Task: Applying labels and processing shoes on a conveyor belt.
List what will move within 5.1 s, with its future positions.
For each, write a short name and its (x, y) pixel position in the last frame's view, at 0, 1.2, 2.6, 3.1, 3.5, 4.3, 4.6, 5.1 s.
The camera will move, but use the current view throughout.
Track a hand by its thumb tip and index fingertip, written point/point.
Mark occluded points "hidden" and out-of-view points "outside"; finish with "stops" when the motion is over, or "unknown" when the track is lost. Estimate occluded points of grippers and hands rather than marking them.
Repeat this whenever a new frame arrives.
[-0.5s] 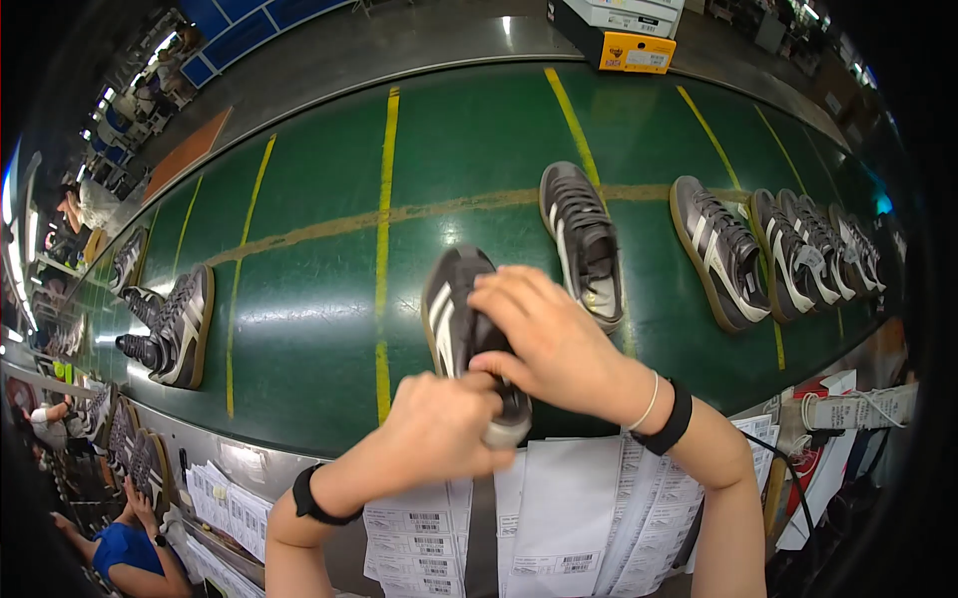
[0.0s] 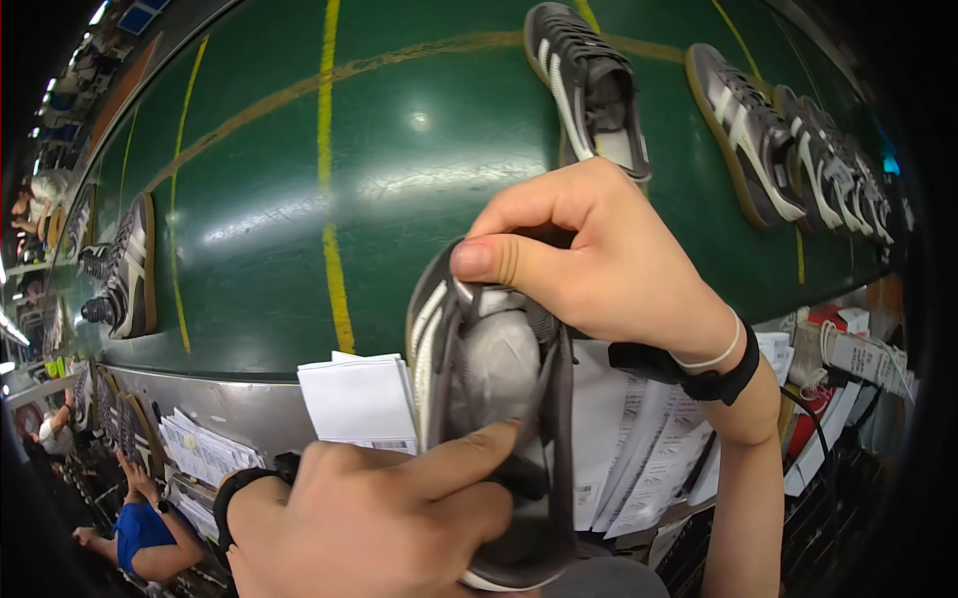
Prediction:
grey sneaker with white stripes: (488, 404) (506, 113) stops
grey sneaker with white stripes: (132, 269) (132, 269) (132, 269) (132, 269) (147, 251) (275, 226) (327, 182) (357, 165)
grey sneaker with white stripes: hidden hidden (98, 317) (98, 317) (117, 297) (155, 316) stops
left hand: (496, 578)/(444, 541) (611, 503)/(652, 427) (317, 469)/(291, 408) (176, 323)/(141, 300) (173, 263)/(172, 269) (398, 322)/(366, 264) (465, 275)/(439, 258) (476, 276)/(451, 256)
right hand: (445, 276)/(460, 282) (690, 453)/(684, 441) (446, 320)/(446, 289) (501, 450)/(486, 393) (548, 422)/(543, 360) (399, 219)/(368, 170) (408, 189)/(373, 154) (438, 173)/(402, 149)

